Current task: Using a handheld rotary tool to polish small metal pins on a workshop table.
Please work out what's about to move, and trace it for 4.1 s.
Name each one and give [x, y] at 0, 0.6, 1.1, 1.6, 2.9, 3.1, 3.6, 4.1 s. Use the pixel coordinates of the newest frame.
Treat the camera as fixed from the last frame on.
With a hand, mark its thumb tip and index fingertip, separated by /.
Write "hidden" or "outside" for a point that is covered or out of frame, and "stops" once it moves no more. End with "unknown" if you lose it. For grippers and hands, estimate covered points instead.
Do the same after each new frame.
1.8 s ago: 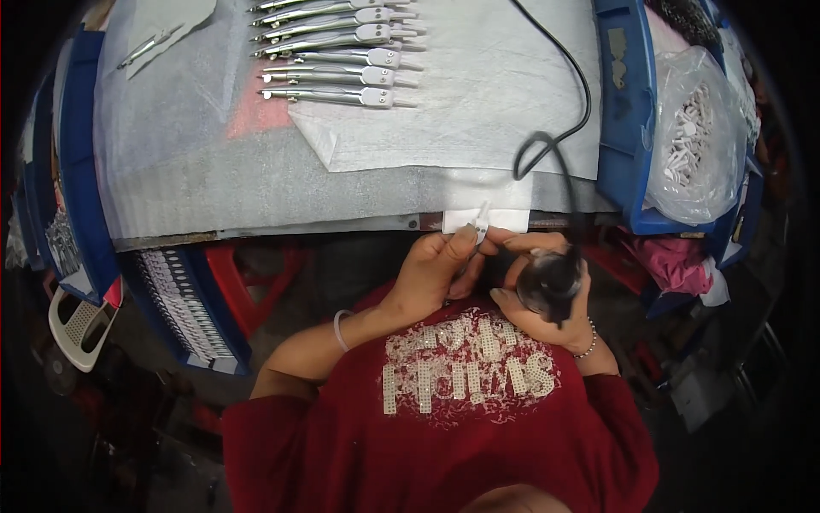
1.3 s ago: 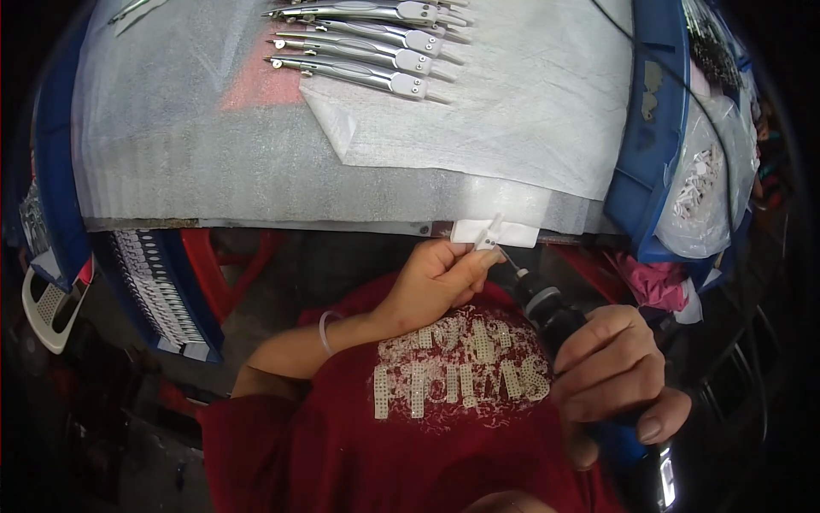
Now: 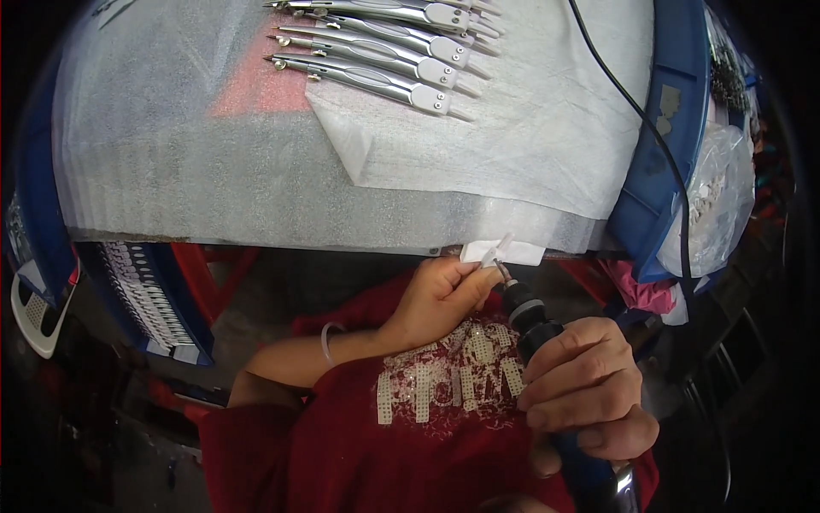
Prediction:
black and blue corded rotary tool: [573, 417] [595, 432] [596, 426] [593, 420] [590, 427] [586, 432] [601, 432] [592, 428]
left hand: [492, 277]/[504, 282] [490, 271]/[504, 279] [493, 272]/[505, 281] [497, 275]/[502, 285] [505, 280]/[501, 302] [504, 281]/[501, 302] [503, 276]/[511, 290] [498, 273]/[508, 286]
right hand: [520, 471]/[589, 435] [541, 468]/[620, 443] [541, 463]/[611, 432] [539, 458]/[606, 424] [536, 485]/[605, 453] [529, 480]/[596, 451] [546, 470]/[618, 443] [543, 467]/[611, 431]

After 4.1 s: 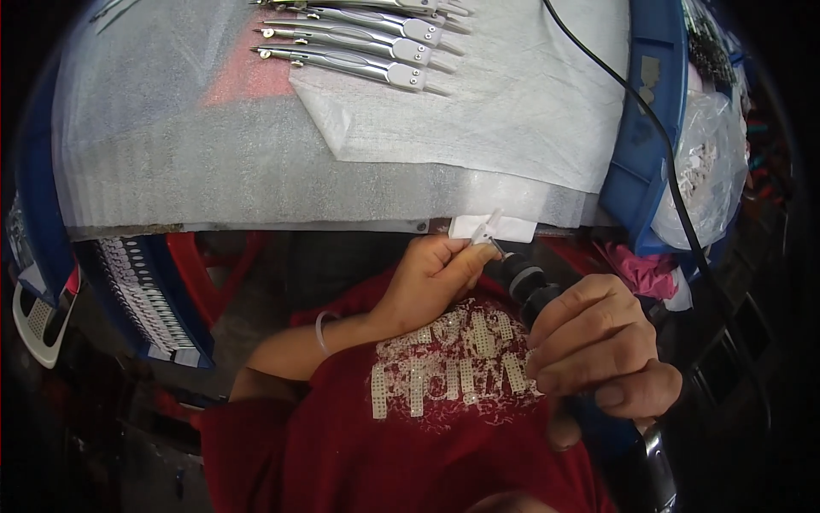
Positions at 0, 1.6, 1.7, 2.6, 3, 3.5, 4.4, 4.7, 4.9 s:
black and blue corded rotary tool: [592, 391] [653, 370] [654, 374] [652, 406] [659, 375] [655, 381] [560, 292] [538, 275] [531, 278]
metal drawing compass with white head: [475, 246] outside hidden hidden hidden hidden hidden hidden hidden
metal drawing compass with white head: outside outside outside outside outside outside [467, 244] stops
right hand: [542, 438]/[613, 392] [580, 387]/[648, 312] [580, 390]/[650, 316] [580, 412]/[657, 361] [609, 384]/[662, 321] [588, 388]/[662, 337] [494, 291]/[524, 245] [482, 290]/[509, 235] [479, 293]/[501, 238]

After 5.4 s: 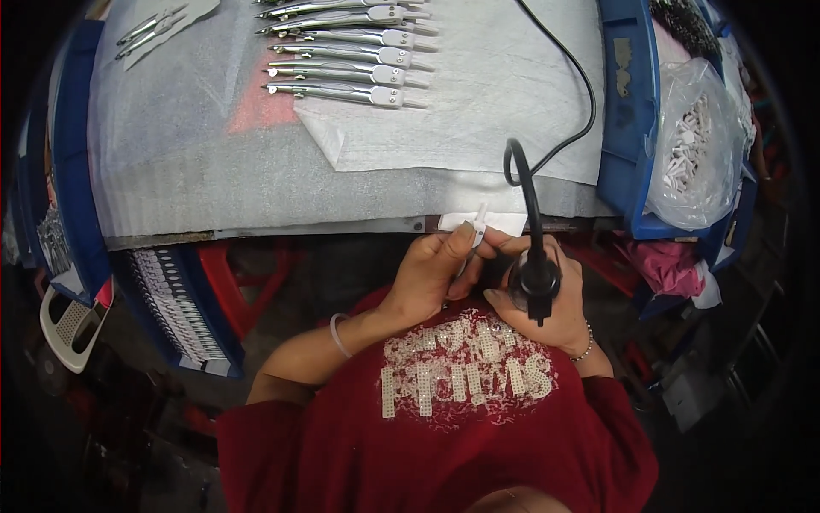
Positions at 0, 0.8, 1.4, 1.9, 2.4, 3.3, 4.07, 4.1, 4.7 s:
black and blue corded rotary tool: [534, 280] [574, 400] [561, 401] [567, 409] [578, 417] [570, 406] [575, 408] [574, 403] [558, 401]
metal drawing compass with white head: [469, 249] [474, 251] [479, 255] [486, 267] [481, 258] [484, 266] [481, 260] stops
left hand: [464, 226]/[492, 251] [490, 254]/[508, 261] [495, 259]/[513, 268] [505, 270]/[507, 293] [500, 261]/[517, 271] [502, 273]/[515, 280] [498, 264]/[513, 272] stops
right hand: [492, 292]/[508, 248] [522, 447]/[598, 421] [505, 443]/[579, 411] [508, 460]/[576, 421] [519, 466]/[596, 437] [514, 460]/[581, 421] [516, 459]/[589, 426] [515, 456]/[588, 424] [504, 449]/[570, 417]

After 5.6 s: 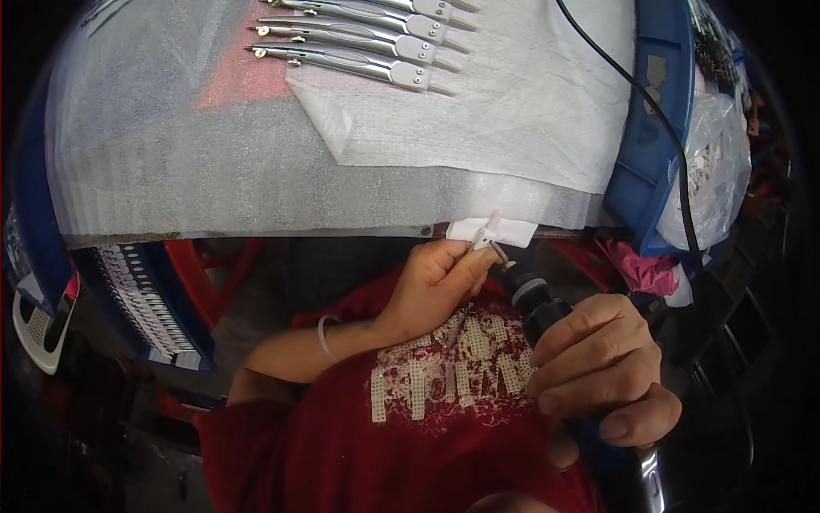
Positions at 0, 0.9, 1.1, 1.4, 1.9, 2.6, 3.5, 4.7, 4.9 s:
black and blue corded rotary tool: [592, 408] [684, 287] [629, 202] [603, 168] [656, 264] [618, 262] [564, 199] [655, 324] [643, 314]
left hand: [488, 254]/[496, 269] [474, 215]/[502, 244] [467, 210]/[501, 256] [475, 202]/[500, 255] unknown
right hand: [541, 452]/[613, 421] [651, 317]/[669, 212] [576, 245]/[560, 181] [568, 203]/[537, 152] [594, 293]/[610, 230] [551, 294]/[572, 233] [521, 230]/[537, 189] [611, 322]/[641, 270] [582, 305]/[623, 262]

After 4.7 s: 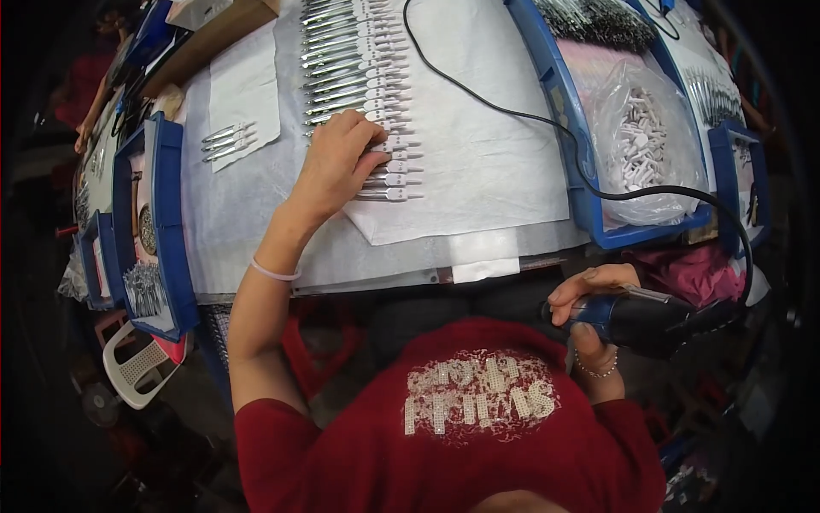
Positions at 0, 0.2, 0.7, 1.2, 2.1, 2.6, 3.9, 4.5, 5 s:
black and blue corded rotary tool: [628, 319] [613, 315] [566, 300] [541, 300] [561, 340] [504, 356] [511, 369] [521, 371] [513, 362]
metal drawing compass with white head: [361, 139] [356, 140] [465, 307] [475, 302] [477, 289] [478, 289] [493, 301] stops
left hand: [381, 155]/[380, 140] [378, 154]/[374, 135] [468, 313]/[474, 307] [469, 276]/[496, 296] [485, 286]/[504, 293] [490, 291]/[509, 296] [508, 303]/[516, 322] unknown
right hand: [572, 327]/[595, 277] [550, 322]/[573, 276] [516, 315]/[525, 277] [502, 322]/[507, 281] [544, 392]/[588, 311] [474, 397]/[504, 356] [473, 406]/[512, 369] [488, 414]/[527, 371] [476, 403]/[517, 364]

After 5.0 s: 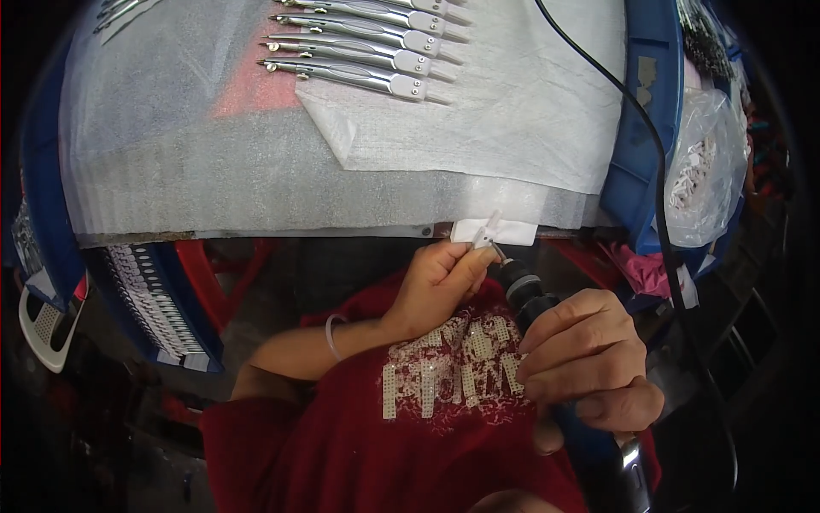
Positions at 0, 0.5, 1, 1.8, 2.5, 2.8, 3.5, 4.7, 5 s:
black and blue corded rotary tool: [574, 398] [576, 398] [581, 397] [593, 387] [588, 393] [630, 380] [663, 341] [666, 378] [662, 385]
metal drawing compass with white head: [474, 250] [471, 248] [472, 249] [473, 245] [471, 245] [470, 241] outside hidden hidden
left hand: [486, 252]/[498, 265] [482, 252]/[495, 266] [482, 252]/[493, 269] [482, 244]/[492, 264] [483, 246]/[493, 259] [481, 236]/[495, 252] [141, 11]/outside unknown
right hand: [520, 441]/[583, 405] [524, 438]/[581, 401] [531, 446]/[595, 411] [538, 442]/[614, 393] [532, 428]/[587, 390] [600, 431]/[678, 358] [642, 366]/[685, 307] [627, 387]/[675, 322] [616, 392]/[672, 335]

